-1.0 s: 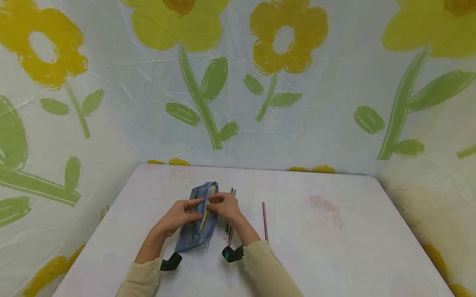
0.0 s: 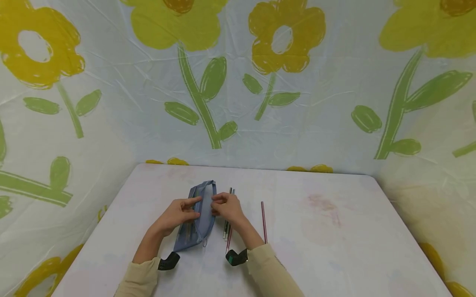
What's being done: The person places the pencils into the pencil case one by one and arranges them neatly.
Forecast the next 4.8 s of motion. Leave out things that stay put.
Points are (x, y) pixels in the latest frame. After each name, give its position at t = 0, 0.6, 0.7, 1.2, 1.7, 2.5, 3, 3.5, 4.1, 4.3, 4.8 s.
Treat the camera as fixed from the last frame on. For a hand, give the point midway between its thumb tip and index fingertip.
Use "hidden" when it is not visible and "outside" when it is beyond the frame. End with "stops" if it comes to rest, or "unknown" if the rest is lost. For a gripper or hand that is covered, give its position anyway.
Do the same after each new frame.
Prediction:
red striped pencil: (264, 227) (264, 227) (264, 227) (264, 227) (266, 231) (231, 220) (219, 204) (212, 209) (209, 209) (208, 208) (206, 207)
right hand: (220, 202) (255, 203) (261, 204) (271, 220) (268, 221) (236, 210) (227, 194) (219, 203) (221, 204) (221, 205) (230, 204)

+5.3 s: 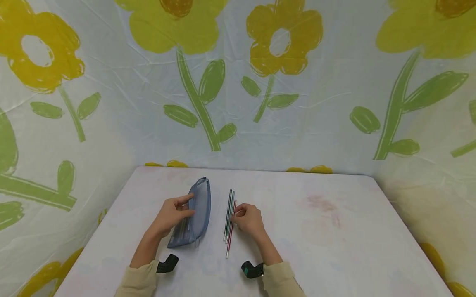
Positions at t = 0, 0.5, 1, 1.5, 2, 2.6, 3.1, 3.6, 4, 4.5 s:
red striped pencil: (231, 229) (235, 230) (236, 230) (235, 227) (228, 223) (216, 211) (214, 210) (209, 212) (208, 212) (199, 220)
right hand: (241, 216) (241, 218) (241, 218) (239, 215) (234, 210) (226, 197) (223, 200) (215, 205) (218, 205) (227, 203)

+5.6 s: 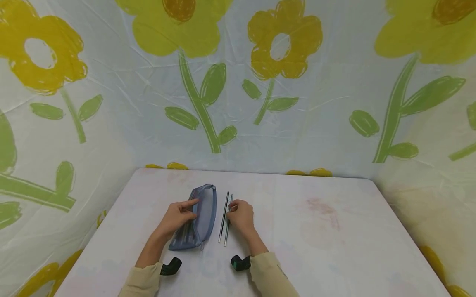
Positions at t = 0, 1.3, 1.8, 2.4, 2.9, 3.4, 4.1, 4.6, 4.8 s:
teal striped pencil: (228, 220) (220, 210) (215, 212) (212, 215) (212, 216) hidden hidden hidden hidden
right hand: (236, 211) (227, 200) (222, 204) (218, 208) (219, 208) (230, 207) stops

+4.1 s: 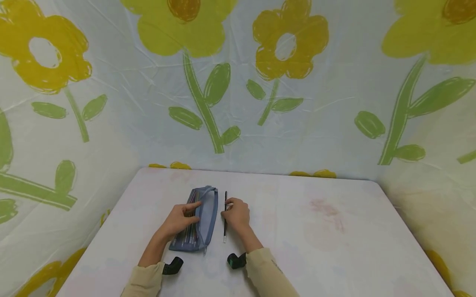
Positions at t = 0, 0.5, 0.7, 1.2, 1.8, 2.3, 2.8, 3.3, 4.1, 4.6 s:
blue mesh pencil case: (196, 219) (195, 219) (196, 219) (196, 220) (196, 220) (197, 221) (197, 221) (196, 222) (198, 223) (208, 224)
dark green pencil: (225, 216) (227, 218) (228, 218) (220, 219) (215, 217) (210, 215) (209, 215) hidden hidden hidden
left hand: (208, 210) (207, 211) (207, 212) (207, 212) (209, 212) (210, 214) (210, 213) (211, 212) (216, 216) (231, 226)
right hand: (232, 208) (233, 210) (233, 209) (226, 212) (220, 208) (217, 208) (216, 210) (220, 208) (238, 209) (264, 211)

